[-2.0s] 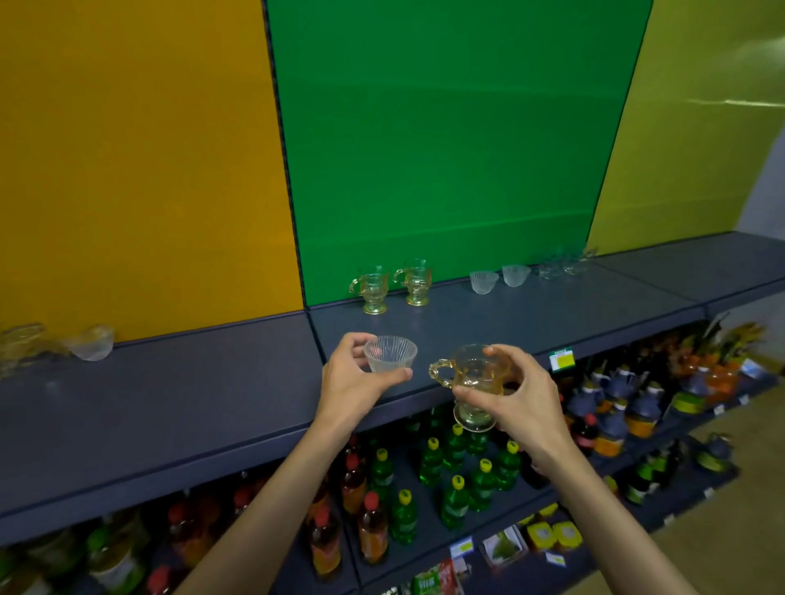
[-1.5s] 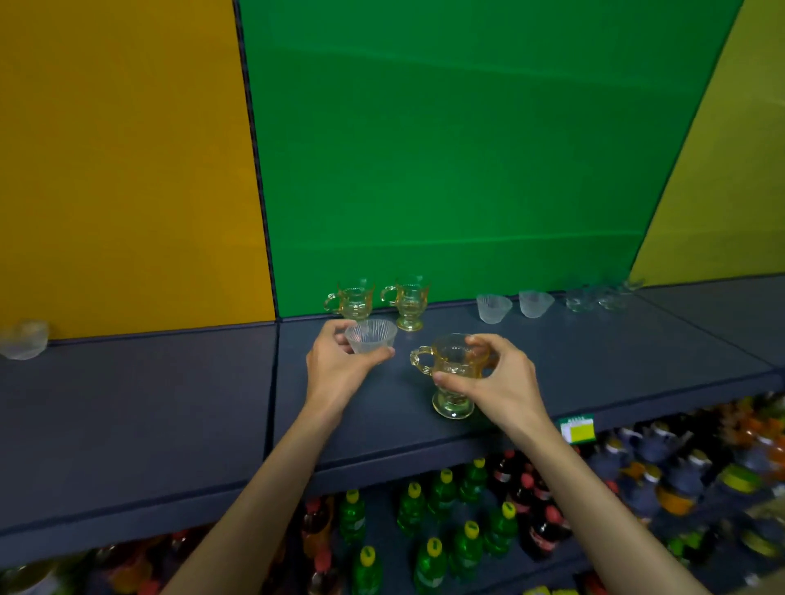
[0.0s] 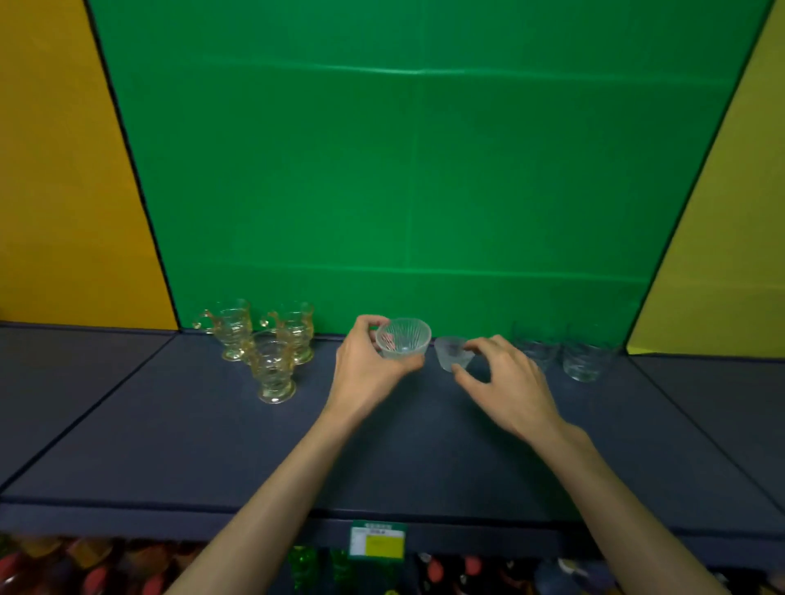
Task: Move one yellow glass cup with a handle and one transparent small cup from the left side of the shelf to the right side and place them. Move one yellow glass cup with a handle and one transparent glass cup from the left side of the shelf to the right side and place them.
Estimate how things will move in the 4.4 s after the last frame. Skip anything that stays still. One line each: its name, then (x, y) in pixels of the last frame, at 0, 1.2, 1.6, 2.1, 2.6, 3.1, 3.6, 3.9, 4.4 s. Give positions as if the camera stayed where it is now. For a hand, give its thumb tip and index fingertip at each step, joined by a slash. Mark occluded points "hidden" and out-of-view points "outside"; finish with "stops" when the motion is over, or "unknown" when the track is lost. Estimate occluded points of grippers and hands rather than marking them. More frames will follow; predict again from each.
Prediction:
small ribbed clear cup: (402, 339) hidden (437, 404) hidden hidden hidden hidden hidden hidden
left hand: (422, 359)/(391, 325) (387, 366)/(366, 338) (147, 386)/(137, 349) outside outside outside outside outside outside
right hand: (454, 364)/(464, 344) (396, 365)/(397, 341) (180, 385)/(189, 353) outside outside outside outside outside outside

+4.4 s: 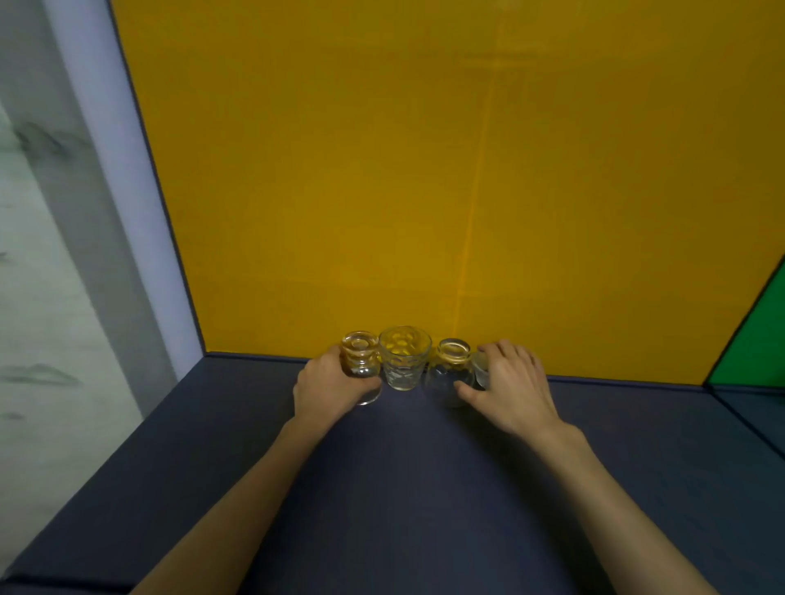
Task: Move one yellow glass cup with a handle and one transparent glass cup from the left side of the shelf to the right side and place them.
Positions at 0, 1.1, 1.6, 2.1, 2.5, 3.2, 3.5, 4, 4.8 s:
yellow glass cup with handle: (361, 364) (331, 351) (333, 365) (349, 371) (352, 378) (364, 385) (395, 390) (548, 439) outside
clear glass tumbler: (450, 368) (447, 375) (455, 362) (456, 373) (451, 379) (445, 388) (473, 400) (679, 469) outside
left hand: (385, 377)/(355, 363) (348, 371)/(313, 332) (365, 375)/(328, 336) (375, 384)/(343, 340) (376, 394)/(350, 347) (389, 404)/(365, 348) (417, 413)/(394, 354) (587, 475)/(550, 399) outside
right hand: (455, 379)/(479, 350) (430, 392)/(460, 354) (434, 372)/(456, 344) (441, 382)/(461, 351) (432, 389)/(467, 359) (428, 416)/(452, 354) (445, 416)/(489, 354) (643, 476)/(696, 419) outside

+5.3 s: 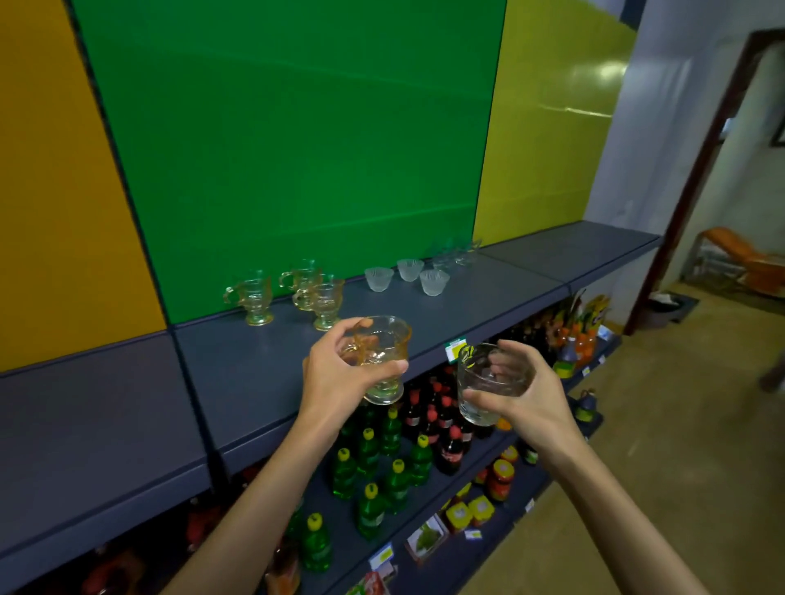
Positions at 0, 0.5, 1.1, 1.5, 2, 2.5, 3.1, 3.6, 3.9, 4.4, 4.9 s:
yellow glass cup with handle: (381, 356) (325, 316) (274, 319) stops
clear glass tumbler: (489, 383) (426, 293) (405, 267) (398, 265) (441, 247) (504, 236) (512, 246) (520, 245) (523, 244) (530, 243) hidden
left hand: (407, 367)/(373, 326) (351, 311)/(317, 286) (300, 310)/(261, 293) (298, 309)/(248, 289) (386, 258)/(356, 241) (464, 247)/(442, 233) (474, 252)/(449, 241) (482, 253)/(457, 240) (476, 254)/(450, 242) (423, 278)/(389, 260) (308, 394)/(230, 370)
right hand: (464, 400)/(493, 345) (407, 314)/(419, 275) (380, 292)/(382, 255) (373, 289)/(377, 254) (413, 268)/(418, 239) (478, 253)/(480, 230) (489, 262)/(489, 242) (494, 259)/(491, 235) (485, 251)/(476, 235) (430, 267)/(412, 250) (302, 374)/(269, 347)

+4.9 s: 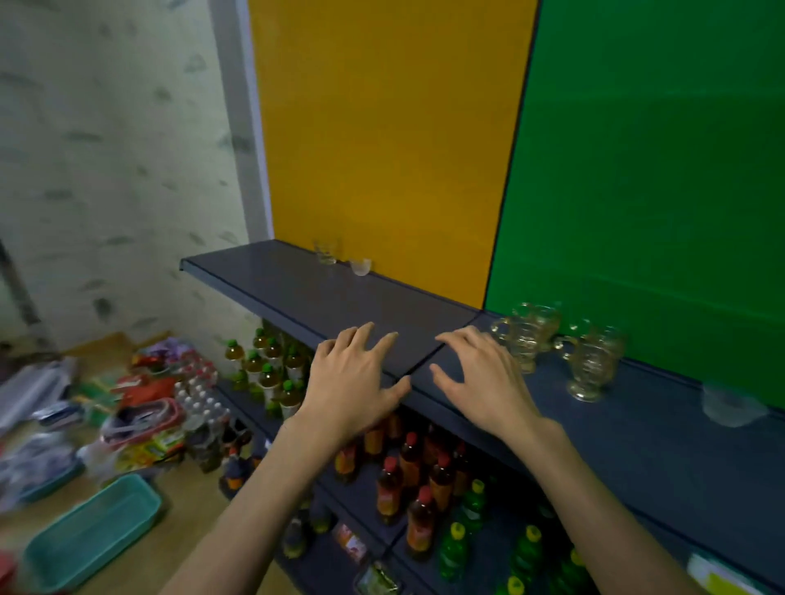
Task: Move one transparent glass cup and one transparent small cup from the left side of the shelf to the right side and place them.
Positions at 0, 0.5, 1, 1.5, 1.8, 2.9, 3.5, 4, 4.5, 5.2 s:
clear glass tumbler: (326, 250) (326, 250) (326, 250) (326, 250) (326, 250) (318, 238) (310, 239) (327, 239) (349, 274) (492, 387)
small ribbed clear cup: (361, 266) (361, 266) (361, 266) (361, 266) (361, 266) (359, 262) (351, 259) (354, 257) (371, 305) (540, 543)
left hand: (413, 370)/(397, 321) (293, 327)/(285, 291) (288, 274)/(284, 252) (300, 249)/(299, 231) (309, 240)/(311, 223) (315, 237)/(315, 228) (304, 237)/(312, 228) (315, 239)/(335, 228) (334, 275)/(368, 257) (489, 407)/(518, 354)
right hand: (430, 361)/(437, 332) (325, 309)/(336, 292) (323, 268)/(333, 256) (343, 259)/(353, 250) (345, 256)/(356, 249) (343, 259)/(367, 256) (333, 259)/(357, 254) (336, 257)/(361, 249) (346, 294)/(386, 298) (491, 512)/(568, 537)

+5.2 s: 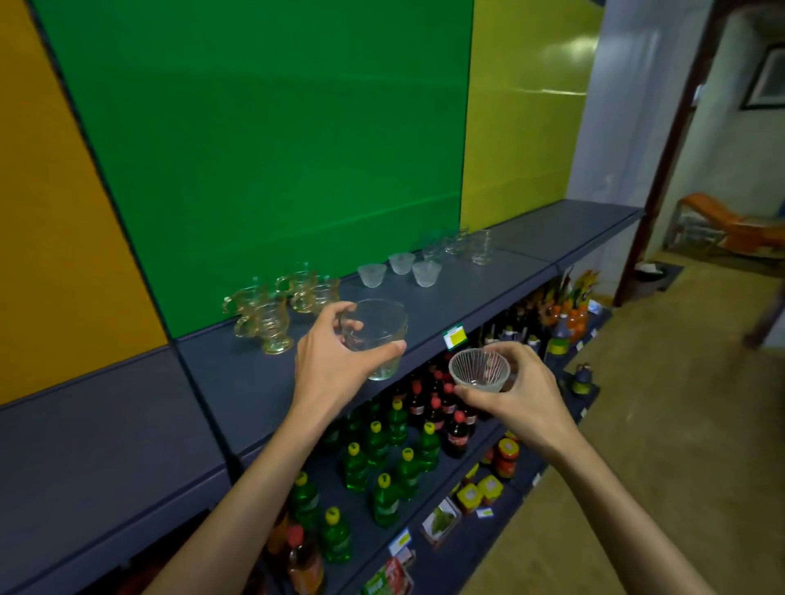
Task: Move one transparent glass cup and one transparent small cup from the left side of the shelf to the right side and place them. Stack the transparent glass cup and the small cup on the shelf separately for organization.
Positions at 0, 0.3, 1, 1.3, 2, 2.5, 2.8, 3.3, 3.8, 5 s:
clear glass tumbler: (375, 337) (424, 290) (467, 242) (470, 247) (465, 253) stops
small ribbed clear cup: (478, 372) (504, 312) (504, 229) (508, 214) (500, 219) (456, 228) (412, 255) (393, 284) stops
left hand: (404, 341)/(358, 304) (446, 290)/(406, 266) (486, 241)/(454, 224) (490, 241)/(454, 232) (486, 249)/(448, 239) (438, 247)/(409, 237) (404, 265)/(376, 251) (400, 269)/(371, 255) (408, 257)/(382, 242) (461, 224)/(436, 215)
right hand: (456, 392)/(482, 353) (487, 325)/(507, 299) (495, 236)/(506, 218) (503, 220)/(508, 204) (498, 226)/(499, 212) (456, 235)/(453, 219) (414, 262)/(411, 245) (393, 291)/(393, 272) (401, 264)/(396, 247) (471, 217)/(463, 206)

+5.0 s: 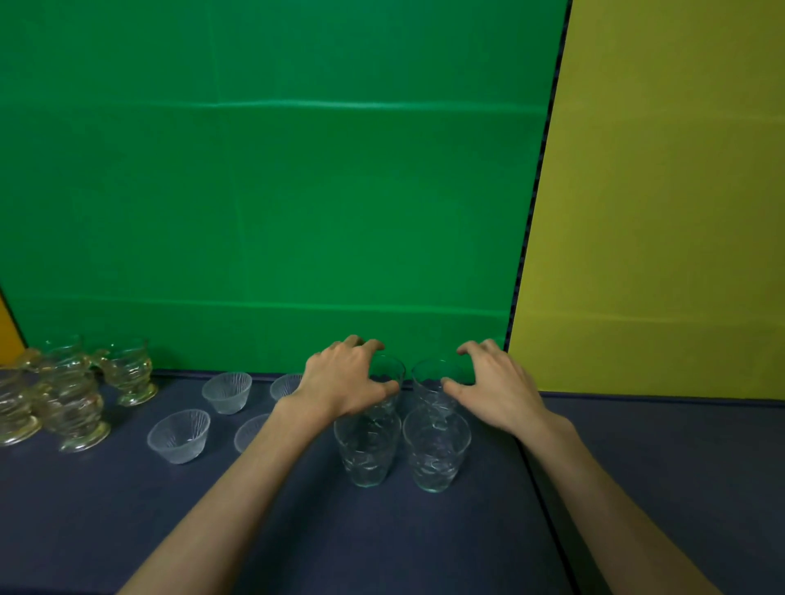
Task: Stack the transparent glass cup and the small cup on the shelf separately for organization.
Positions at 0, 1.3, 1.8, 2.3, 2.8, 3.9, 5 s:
clear glass tumbler: (435, 448) (435, 448) (435, 448) (435, 448) (430, 467) (446, 540) (444, 527)
clear glass tumbler: (367, 445) (367, 445) (367, 445) (367, 445) (365, 462) (360, 535) (364, 524)
clear glass tumbler: (384, 378) (371, 342) (368, 386) (369, 422) (364, 428) (360, 493) (365, 483)
clear glass tumbler: (437, 380) (434, 353) (430, 390) (429, 424) (434, 433) (451, 502) (448, 485)
left hand: (399, 383)/(381, 343) (390, 348)/(364, 300) (391, 393)/(357, 334) (393, 434)/(360, 377) (385, 469)/(348, 408) (390, 539)/(341, 463) (358, 501)/(315, 430)
right hand: (440, 376)/(460, 344) (411, 360)/(453, 312) (404, 394)/(451, 346) (404, 432)/(447, 383) (402, 461)/(459, 404) (424, 537)/(472, 472) (412, 491)/(479, 412)

